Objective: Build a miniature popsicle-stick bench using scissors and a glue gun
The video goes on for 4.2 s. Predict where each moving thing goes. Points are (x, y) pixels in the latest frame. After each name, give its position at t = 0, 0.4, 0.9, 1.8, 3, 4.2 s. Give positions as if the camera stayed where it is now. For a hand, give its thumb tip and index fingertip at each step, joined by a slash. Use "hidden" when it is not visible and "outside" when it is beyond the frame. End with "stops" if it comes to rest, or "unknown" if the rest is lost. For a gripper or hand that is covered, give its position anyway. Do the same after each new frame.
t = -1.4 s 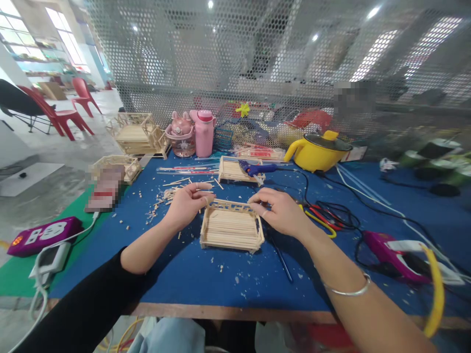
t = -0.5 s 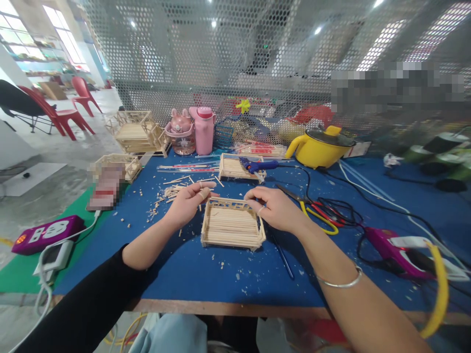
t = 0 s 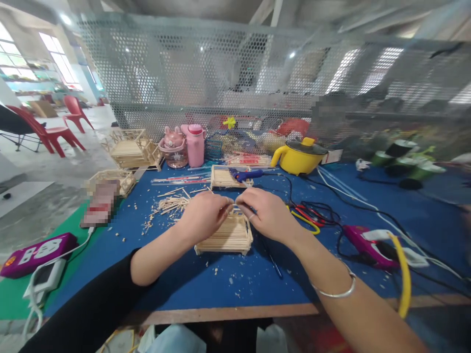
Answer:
thin wooden stick: (235, 204) (252, 190) (234, 179) (236, 170) (219, 189) (221, 208)
dark-handled scissors: (269, 254) (269, 254) (276, 224) (252, 200) (272, 228) hidden
left hand: (229, 206)/(232, 205) (232, 200)/(234, 206) (228, 190)/(223, 196) (229, 185)/(225, 195) (216, 196)/(227, 194) (213, 209)/(214, 198)
right hand: (240, 205)/(237, 207) (278, 206)/(276, 189) (281, 236)/(278, 214) (257, 227)/(242, 190) (277, 237)/(275, 229) (235, 210)/(231, 210)

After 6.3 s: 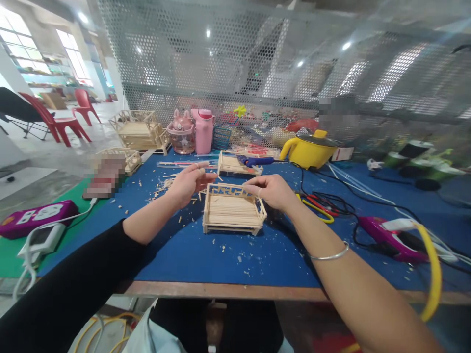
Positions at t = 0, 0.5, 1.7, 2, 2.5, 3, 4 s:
thin wooden stick: (229, 185) (231, 186) (231, 185) (231, 185) (217, 177) (202, 165) (201, 160)
left hand: (209, 171)/(211, 164) (216, 189)/(219, 170) (219, 189)/(221, 170) (220, 189)/(223, 173) (220, 188)/(224, 174) (198, 166)/(194, 162) (191, 163)/(189, 160)
right hand: (244, 188)/(242, 188) (244, 189)/(240, 188) (243, 189)/(240, 187) (242, 189)/(240, 187) (254, 167)/(248, 157) (256, 165)/(249, 159) (259, 170)/(265, 179)

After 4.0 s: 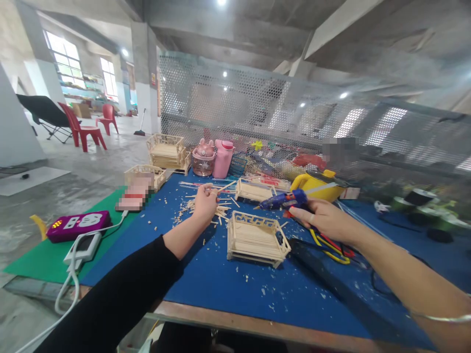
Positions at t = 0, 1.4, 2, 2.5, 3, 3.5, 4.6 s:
blue hot glue gun: (286, 201) (275, 202) (282, 201) (290, 204) (291, 204) (286, 201) (298, 210)
left hand: (217, 190)/(214, 186) (219, 192)/(216, 187) (219, 192)/(216, 188) (220, 192)/(217, 188) (222, 192)/(218, 190) stops
right hand: (286, 208)/(287, 215) (277, 208)/(276, 213) (283, 207)/(279, 209) (291, 210)/(288, 212) (293, 211)/(285, 205) (288, 207)/(280, 202) (300, 215)/(294, 215)

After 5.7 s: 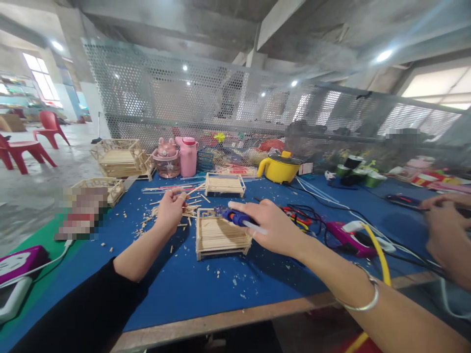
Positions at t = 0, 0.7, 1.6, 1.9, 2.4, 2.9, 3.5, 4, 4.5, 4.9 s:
thin wooden stick: (195, 190) (196, 190) (222, 205) (220, 201) (219, 208) stops
blue hot glue gun: (237, 217) (233, 176) (235, 182) stops
left hand: (189, 191)/(185, 190) (193, 190)/(187, 186) (213, 205)/(210, 188) (207, 201)/(204, 187) (209, 207)/(204, 193) (209, 208)/(204, 197) (208, 204)/(203, 192) (207, 210)/(202, 192) stops
right hand: (240, 222)/(229, 206) (235, 175)/(238, 179) (236, 203)/(235, 205) (237, 202)/(237, 206) (233, 206)/(233, 209) (234, 206)/(233, 207) (234, 205)/(232, 205) (235, 207)/(234, 209) stops

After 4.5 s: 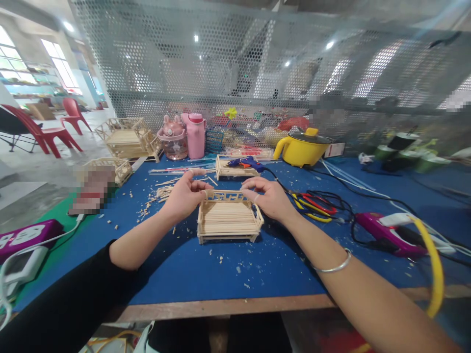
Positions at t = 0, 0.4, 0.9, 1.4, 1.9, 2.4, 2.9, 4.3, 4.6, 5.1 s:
thin wooden stick: hidden hidden hidden hidden (188, 188) (214, 168) (229, 187) (210, 170) (184, 186) hidden
left hand: (211, 192)/(207, 174) (211, 192)/(206, 172) (167, 163)/(162, 155) (168, 203)/(172, 205) (184, 190)/(185, 192) (203, 174)/(207, 172) (215, 182)/(221, 172) (199, 173)/(198, 164) (176, 178)/(171, 177) (175, 187)/(178, 190)
right hand: (243, 190)/(242, 192) (244, 190)/(242, 192) (284, 159)/(277, 158) (266, 169)/(263, 167) (273, 168)/(273, 161) (254, 171)/(249, 160) (241, 186)/(240, 189) (255, 173)/(249, 168) (265, 186)/(261, 188) (257, 190)/(256, 190)

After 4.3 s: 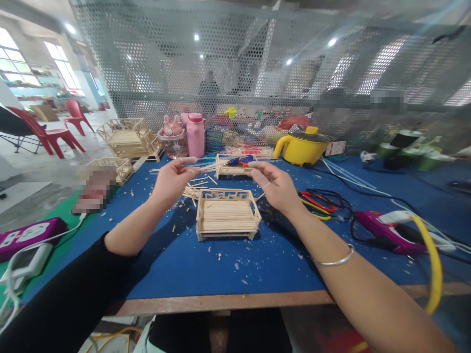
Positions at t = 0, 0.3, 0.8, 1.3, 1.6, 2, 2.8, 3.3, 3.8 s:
thin wooden stick: (208, 169) (183, 185) hidden hidden hidden hidden hidden hidden hidden
thin wooden stick: hidden hidden hidden hidden (170, 180) (172, 165) (226, 187) stops
left hand: (197, 172)/(196, 163) (176, 178)/(171, 177) (175, 187)/(177, 189) (171, 174)/(175, 176) (166, 183)/(167, 184) (164, 173)/(166, 176) (213, 187)/(214, 190) (212, 183)/(211, 167) (212, 190)/(213, 170)
right hand: (252, 172)/(247, 167) (263, 185)/(260, 187) (255, 188)/(254, 189) (257, 184)/(255, 185) (254, 187)/(252, 186) (253, 187)/(251, 187) (241, 185)/(238, 184) (239, 186)/(236, 188) (244, 183)/(239, 184)

